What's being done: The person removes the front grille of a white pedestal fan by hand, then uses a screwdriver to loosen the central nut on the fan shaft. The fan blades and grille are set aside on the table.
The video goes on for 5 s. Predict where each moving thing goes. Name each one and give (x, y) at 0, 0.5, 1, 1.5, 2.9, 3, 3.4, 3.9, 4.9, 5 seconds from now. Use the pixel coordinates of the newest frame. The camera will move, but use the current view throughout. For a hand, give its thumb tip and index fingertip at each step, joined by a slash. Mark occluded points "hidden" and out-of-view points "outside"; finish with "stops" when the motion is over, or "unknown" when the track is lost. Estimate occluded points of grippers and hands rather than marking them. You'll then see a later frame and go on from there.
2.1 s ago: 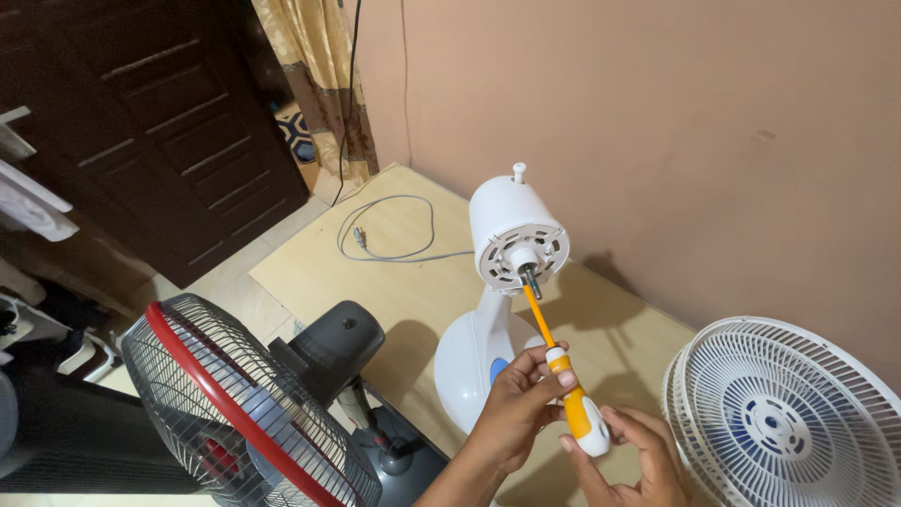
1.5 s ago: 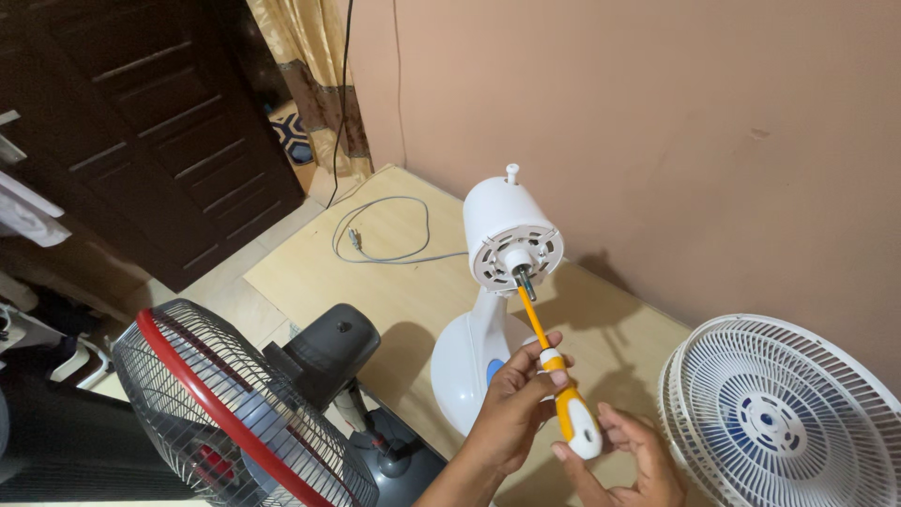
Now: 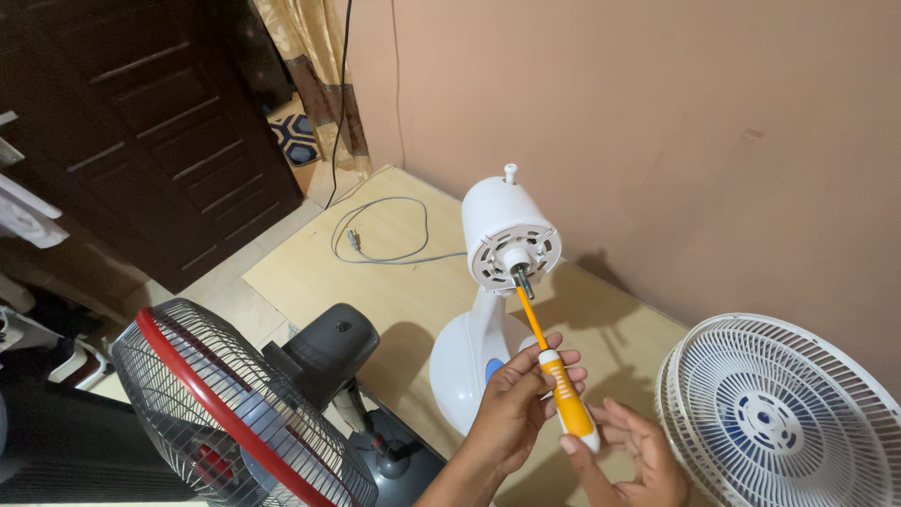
orange and white screwdriver: (550, 363) (551, 363) (547, 364) (549, 360) (557, 359) (553, 359) (557, 363) (582, 400) (783, 504) (786, 505)
small metal screw: hidden hidden hidden hidden hidden hidden hidden (527, 322) (598, 442) (601, 446)
left hand: (549, 373)/(559, 339) (555, 378)/(556, 343) (555, 373)/(552, 340) (542, 370)/(552, 333) (546, 323)/(517, 273) (545, 319)/(518, 272) (544, 315)/(517, 279) (519, 313)/(520, 320) (615, 451)/(619, 445) (615, 452)/(617, 444)
right hand: (569, 442)/(610, 402) (562, 446)/(606, 400) (563, 446)/(604, 411) (560, 439)/(598, 406) (566, 434)/(592, 397) (567, 436)/(586, 395) (578, 431)/(582, 397) (626, 457)/(616, 428) outside outside

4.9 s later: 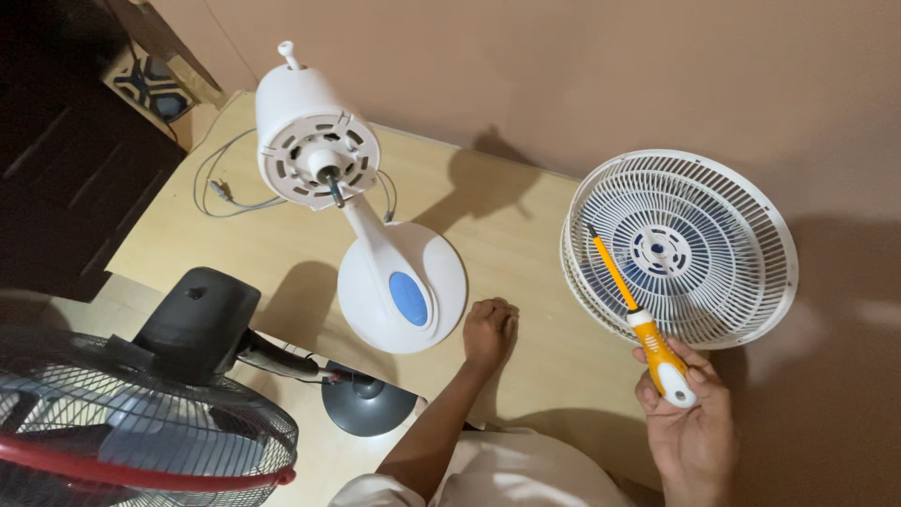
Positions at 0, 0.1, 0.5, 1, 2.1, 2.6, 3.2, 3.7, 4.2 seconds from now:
orange and white screwdriver: (639, 318) (642, 319) (639, 302) (541, 320) (399, 221) (382, 214) (395, 200) (396, 197) (382, 207)
left hand: (512, 319)/(514, 313) (514, 319)/(513, 311) (507, 330)/(496, 318) (475, 303)/(469, 292) (347, 169)/(355, 148) (343, 164)/(351, 148) (343, 158)/(349, 142) (346, 163)/(348, 145) (398, 223)/(408, 208)
right hand: (701, 373)/(672, 344) (701, 370)/(673, 342) (700, 351)/(666, 326) (565, 328)/(533, 328) (431, 271)/(434, 251) (425, 244)/(393, 283) (436, 224)/(433, 242) (416, 244)/(424, 210) (407, 269)/(404, 208)

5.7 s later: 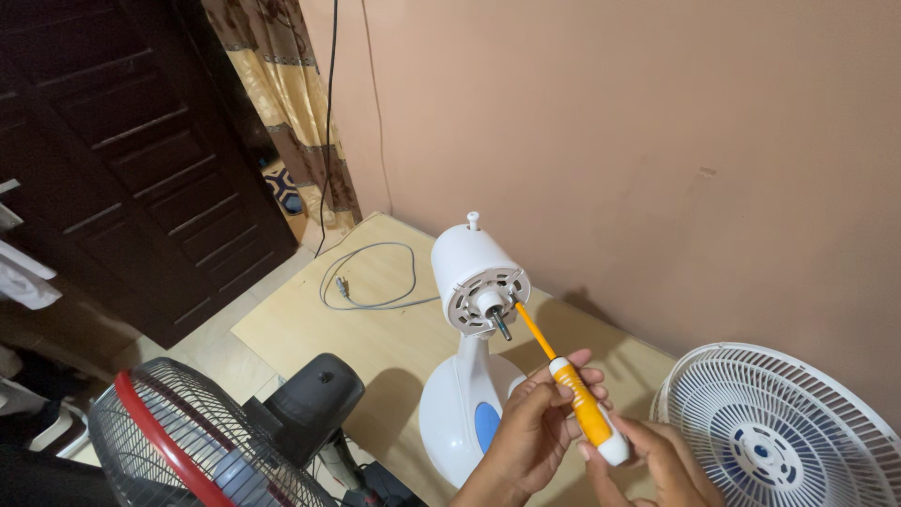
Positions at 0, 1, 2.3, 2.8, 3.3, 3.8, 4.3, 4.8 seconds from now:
left hand: (568, 389)/(585, 359) (570, 382)/(576, 358) (573, 383)/(574, 349) (581, 385)/(575, 359) (571, 386)/(571, 344) (574, 384)/(564, 350) (569, 389)/(564, 346) (577, 388)/(569, 355)
right hand: (590, 450)/(616, 419) (594, 449)/(625, 415) (621, 472)/(621, 412) (604, 454)/(633, 422) (621, 475)/(625, 419) (598, 448)/(633, 415) (610, 485)/(632, 420) (596, 451)/(633, 416)

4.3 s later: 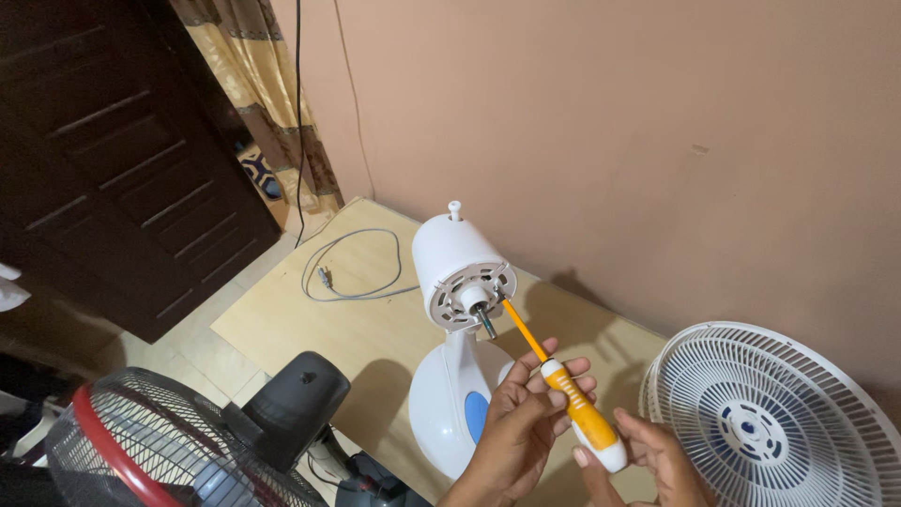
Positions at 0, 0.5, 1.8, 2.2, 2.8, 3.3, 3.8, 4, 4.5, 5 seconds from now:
left hand: (559, 395)/(553, 347) (568, 393)/(559, 356) (566, 392)/(553, 351) (564, 390)/(546, 352) (537, 368)/(495, 317) (532, 352)/(486, 299) (522, 349)/(481, 296) (515, 343)/(482, 295) (514, 341)/(481, 296) (522, 340)/(485, 299)
right hand: (603, 484)/(624, 418) (587, 454)/(626, 419) (617, 469)/(619, 414) (591, 446)/(614, 409) (577, 443)/(595, 411) (562, 439)/(585, 411) (556, 431)/(568, 398) (553, 429)/(562, 395) (558, 436)/(560, 404) (582, 434)/(561, 408)

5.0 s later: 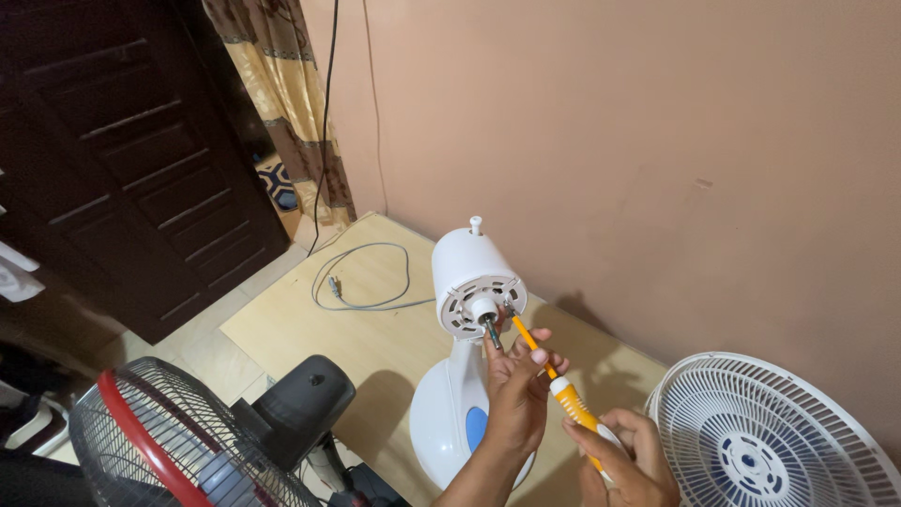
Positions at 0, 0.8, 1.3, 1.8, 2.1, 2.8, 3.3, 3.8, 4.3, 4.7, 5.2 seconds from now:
orange and white screwdriver: (560, 386) (560, 385) (560, 384) (556, 384) (557, 378) (565, 381) (585, 405) (628, 442) (743, 500) outside outside
small metal screw: (508, 307) (508, 303) (510, 304) (508, 303) (508, 301) (511, 306) (521, 322) (548, 360) (566, 455) (578, 470) (592, 488)
left hand: (541, 353)/(505, 313) (536, 343)/(503, 312) (539, 343)/(503, 310) (538, 343)/(506, 311) (538, 341)/(506, 309) (540, 346)/(506, 313) (532, 347)/(517, 328) (538, 357)/(531, 358) (568, 453)/(568, 449) (588, 491)/(595, 477) (585, 491)/(592, 474)
right hand: (594, 451)/(576, 423) (582, 442)/(583, 416) (580, 445)/(587, 412) (574, 449)/(573, 414) (599, 424)/(587, 398) (596, 438)/(587, 414) (615, 470)/(618, 445) (663, 506)/(677, 478) outside outside outside

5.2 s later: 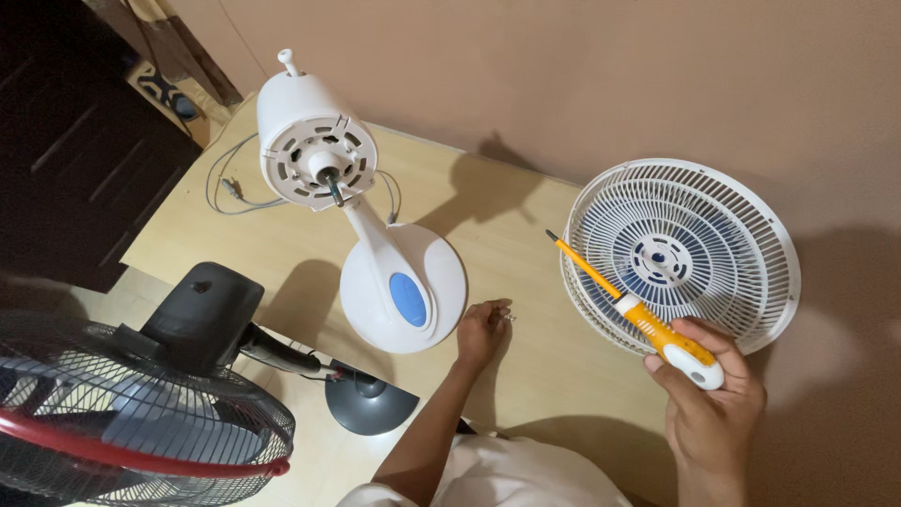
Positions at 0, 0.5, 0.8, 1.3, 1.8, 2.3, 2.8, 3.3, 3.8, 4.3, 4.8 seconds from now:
orange and white screwdriver: (628, 304) (555, 282) (445, 287) (342, 280) (334, 265) (312, 263) (305, 265) (315, 268) (321, 269) (312, 271) (323, 274)
small metal screw: (289, 170) (289, 170) (289, 170) (289, 170) (289, 178) (273, 179) (269, 181) (285, 182) (303, 179) (293, 184) (307, 188)
left hand: (501, 320)/(506, 304) (447, 271)/(438, 259) (361, 249)/(356, 223) (288, 218)/(296, 196) (288, 210)/(298, 190) (276, 210)/(288, 190) (273, 212)/(283, 189) (274, 215)/(286, 194) (312, 301)/(321, 262) (280, 304)/(306, 264) (292, 311)/(309, 275)
right hand: (655, 358)/(677, 326) (597, 331)/(608, 295) (493, 334)/(504, 294) (388, 318)/(355, 323) (381, 296)/(332, 311) (353, 298)/(295, 319) (344, 313)/(291, 322) (360, 319)/(340, 333) (391, 304)/(369, 321) (382, 339)/(360, 334) (388, 331)/(364, 338)

